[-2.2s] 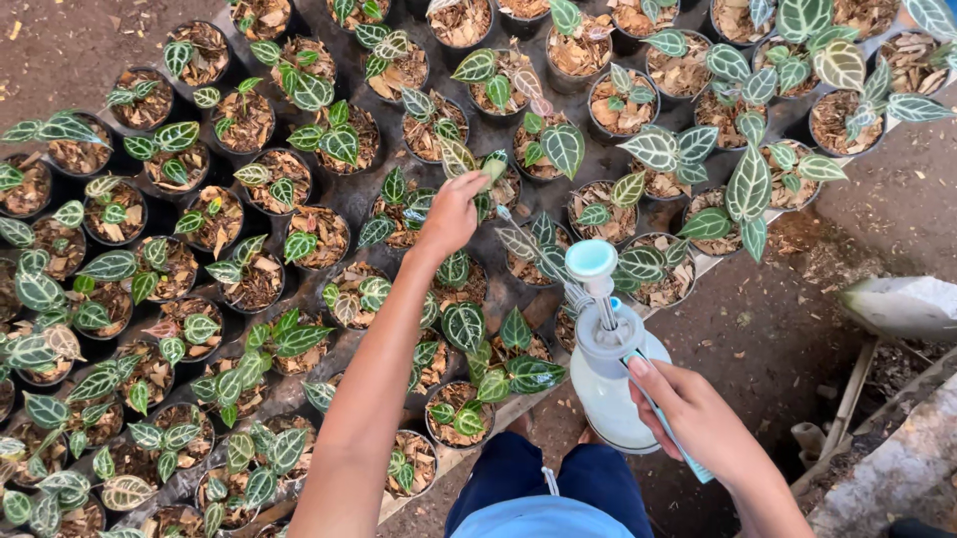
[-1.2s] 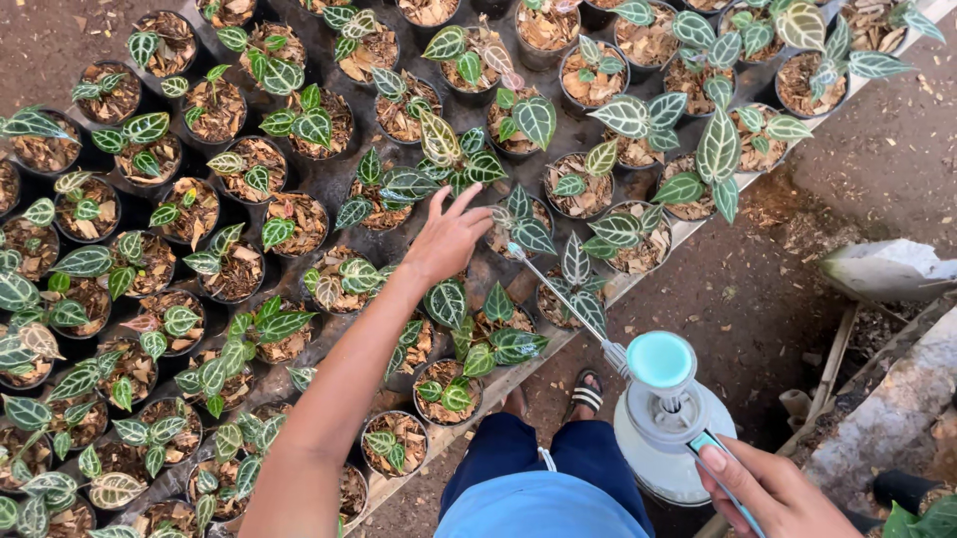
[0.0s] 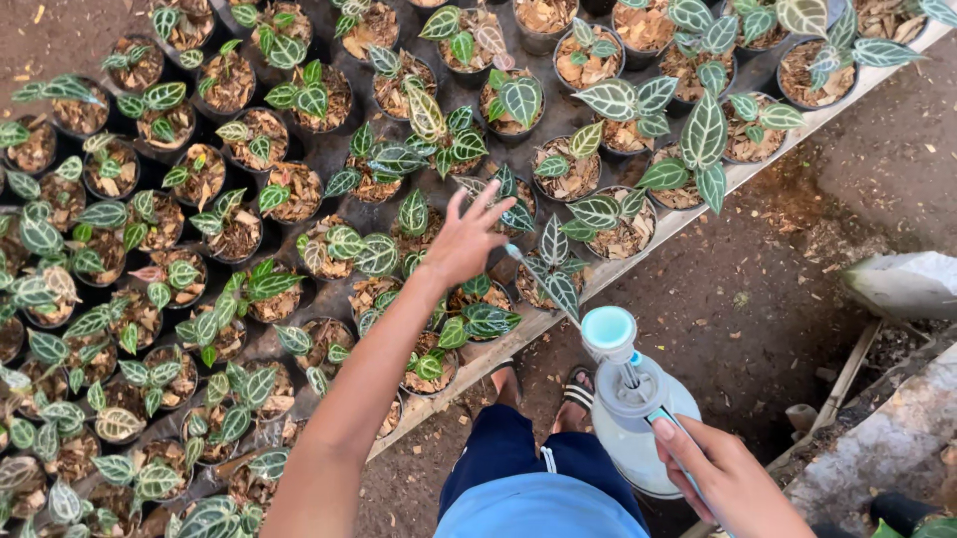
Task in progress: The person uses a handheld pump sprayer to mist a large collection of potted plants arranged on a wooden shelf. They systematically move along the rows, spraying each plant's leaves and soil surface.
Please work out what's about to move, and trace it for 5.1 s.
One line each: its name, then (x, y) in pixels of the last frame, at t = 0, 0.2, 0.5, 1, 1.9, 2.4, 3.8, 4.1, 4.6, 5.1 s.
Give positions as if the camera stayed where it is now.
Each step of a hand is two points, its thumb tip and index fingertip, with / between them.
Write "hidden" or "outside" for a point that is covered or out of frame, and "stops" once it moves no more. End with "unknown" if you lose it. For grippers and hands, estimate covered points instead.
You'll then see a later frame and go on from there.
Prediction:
white and teal pump sprayer: (637, 407) (655, 398) (658, 396) (755, 470) (734, 460) (771, 448) (775, 437) (771, 423) (783, 420) (812, 421)
left hand: (472, 248)/(503, 242) (483, 230)/(511, 207) (484, 239)/(497, 212) (536, 337)/(553, 323) (533, 295)/(548, 283) (572, 259)/(546, 226) (592, 232)/(598, 222) (594, 234)/(600, 224) (590, 241)/(599, 232) (645, 227)/(638, 181)
right hand: (657, 421)/(667, 467) (669, 414)/(679, 463) (682, 409)/(692, 459) (783, 483)/(804, 529) (757, 471)/(772, 517) (800, 462)/(812, 511) (806, 458)/(810, 498) (800, 439)/(796, 486) (814, 436)/(807, 478) (845, 437)/(840, 483)

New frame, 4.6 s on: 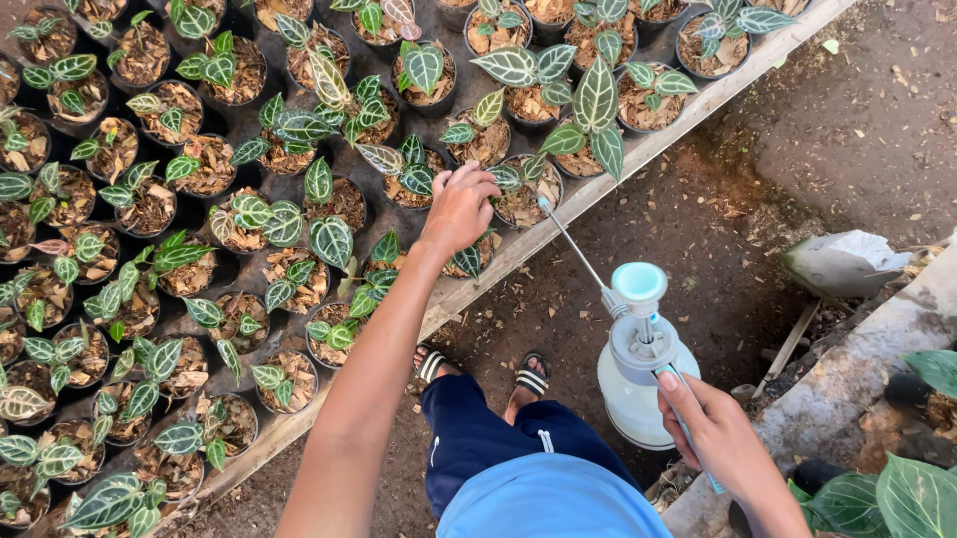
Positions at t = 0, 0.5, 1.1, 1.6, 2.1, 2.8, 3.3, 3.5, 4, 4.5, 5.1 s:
white and teal pump sprayer: (646, 363) (670, 363) (665, 341) (608, 287) (610, 264) (644, 258) (586, 202) (563, 175) (523, 144) (519, 139) (526, 103)
left hand: (486, 203)/(496, 195) (542, 190)/(531, 143) (493, 158)/(497, 142) (439, 161)/(448, 149) (484, 122)/(461, 92) (477, 114)/(476, 74) (401, 111)/(412, 97) (406, 89)/(413, 76) (392, 72)/(401, 55) (371, 67)/(380, 63) (413, 34)/(384, 5)
right hand: (669, 376)/(667, 419) (695, 374)/(694, 421) (687, 351)/(691, 402) (626, 291)/(640, 338) (634, 268)/(645, 308) (671, 264)/(681, 304) (608, 206)/(624, 245) (579, 179)/(595, 223) (536, 136)/(555, 186) (532, 127)/(549, 174) (541, 93)/(558, 144)

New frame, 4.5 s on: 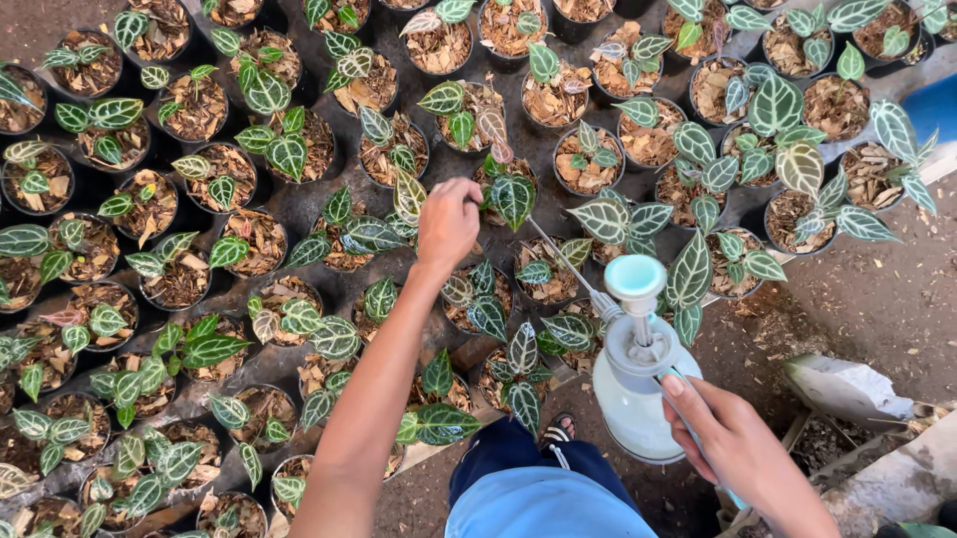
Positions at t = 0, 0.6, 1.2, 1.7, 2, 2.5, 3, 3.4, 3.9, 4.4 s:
white and teal pump sprayer: (644, 372) (662, 343) (644, 308) (617, 256) (597, 236) (590, 234) (580, 220) (600, 251) (598, 251) (620, 259)
left hand: (467, 202)/(477, 199) (508, 157)/(485, 127) (462, 156)/(469, 158) (466, 125)/(480, 100) (459, 124)/(477, 105) (415, 129)/(434, 119) (437, 105)/(448, 94) (440, 135)/(447, 130) (453, 114)/(464, 111) (446, 129)/(446, 124)
right hand: (667, 375)/(673, 421) (689, 351)/(693, 402) (675, 312)/(680, 366) (648, 259)/(651, 306) (618, 226)/(630, 284) (620, 235)/(631, 283) (604, 216)/(611, 269) (627, 248)/(638, 294) (620, 247)/(636, 297) (662, 261)/(660, 307)

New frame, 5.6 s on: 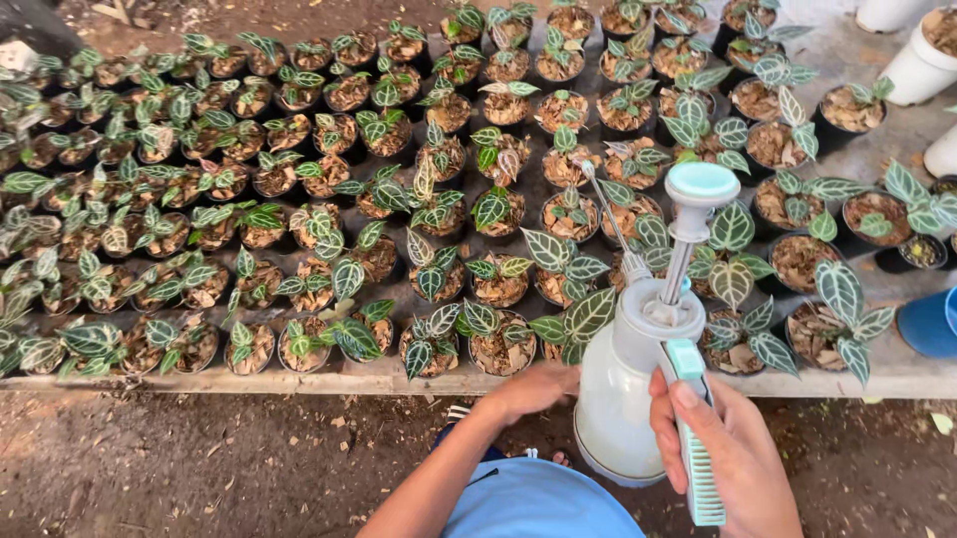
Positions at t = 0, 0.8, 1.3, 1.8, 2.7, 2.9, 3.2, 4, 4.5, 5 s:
white and teal pump sprayer: (648, 351) (687, 406) (698, 382) (669, 358) (619, 181) (600, 166) (585, 154) (601, 150) (594, 118) (558, 86)
left hand: (584, 358)/(590, 374) (800, 234)/(788, 199) (878, 143)/(851, 113) (865, 85)/(847, 53) (465, 124)/(466, 118) (477, 107)/(478, 106) (484, 102)/(493, 97) (512, 92)/(514, 73) (482, 77)/(484, 73) (498, 62)/(503, 51)
right hand: (677, 385)/(647, 391) (684, 430)/(677, 438) (726, 422)/(720, 428) (692, 392)/(685, 398) (668, 155)/(661, 198) (642, 141)/(639, 180) (619, 133)/(619, 168) (634, 118)/(632, 157) (629, 90)/(627, 131) (584, 53)/(586, 90)

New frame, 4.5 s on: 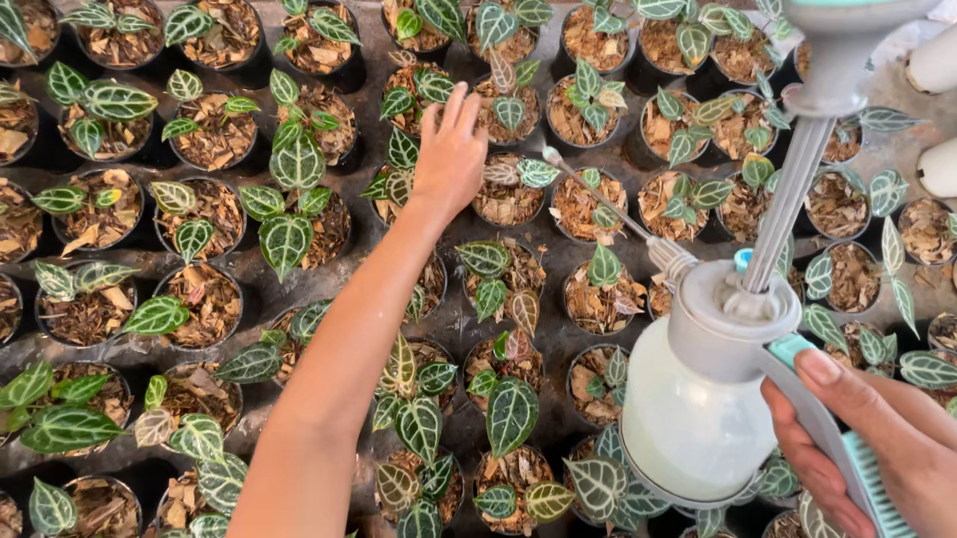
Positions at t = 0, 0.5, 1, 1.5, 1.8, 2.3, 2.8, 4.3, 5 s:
white and teal pump sprayer: (718, 356) (667, 301) (671, 277) (685, 241) (675, 201) (654, 164) (679, 158) (778, 198) (769, 163)
left hand: (470, 156)/(472, 147) (492, 123)/(498, 100) (460, 113)/(456, 123) (473, 71)/(479, 79) (463, 66)/(469, 63) (488, 39)/(503, 5) outside (537, 21)/(537, 34) outside
right hand: (818, 363)/(790, 413) (743, 277)/(732, 338) (753, 256)/(734, 314) (768, 225)/(742, 278) (751, 177)/(729, 235) (707, 134)/(691, 192) (747, 134)/(723, 188) (874, 188)/(846, 234) (872, 123)/(822, 191)

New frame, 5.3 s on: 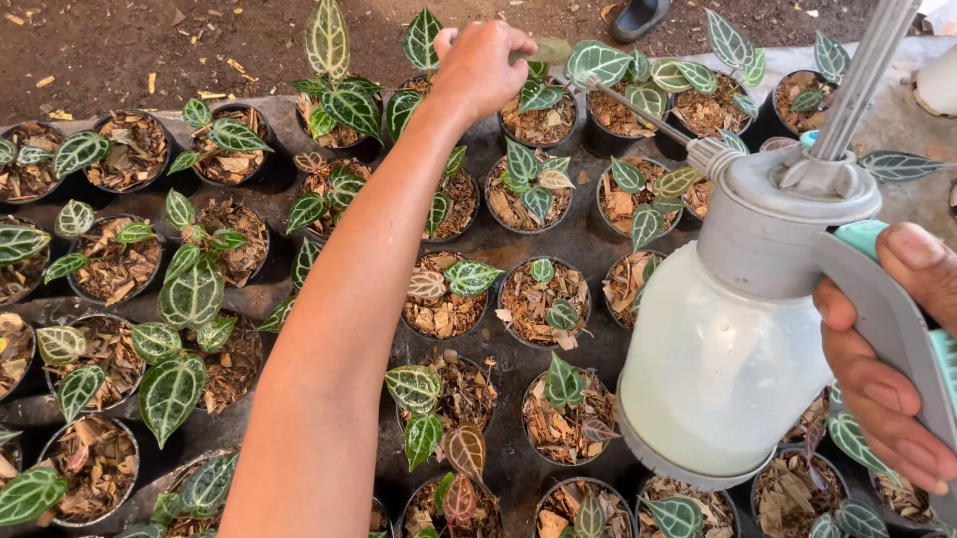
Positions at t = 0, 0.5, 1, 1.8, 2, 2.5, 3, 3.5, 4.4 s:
white and teal pump sprayer: (755, 281) (762, 301) (720, 305) (781, 429) (782, 422) (737, 389) (731, 420) (734, 438) (705, 441)
left hand: (517, 66)/(534, 57) (486, 135)/(501, 149) (520, 113)/(548, 76) (511, 238)/(541, 226) (525, 219)/(541, 202) (505, 211)/(533, 169) (500, 209)/(536, 169) (482, 199)/(512, 169) (485, 193)/(516, 168)
right hand: (901, 234)/(829, 319) (889, 280)/(833, 348) (838, 270)/(792, 345) (914, 417)/(882, 491) (904, 408)/(875, 479) (863, 382)/(827, 450) (824, 401)/(815, 478) (856, 438)/(829, 508) (812, 441)/(790, 513)

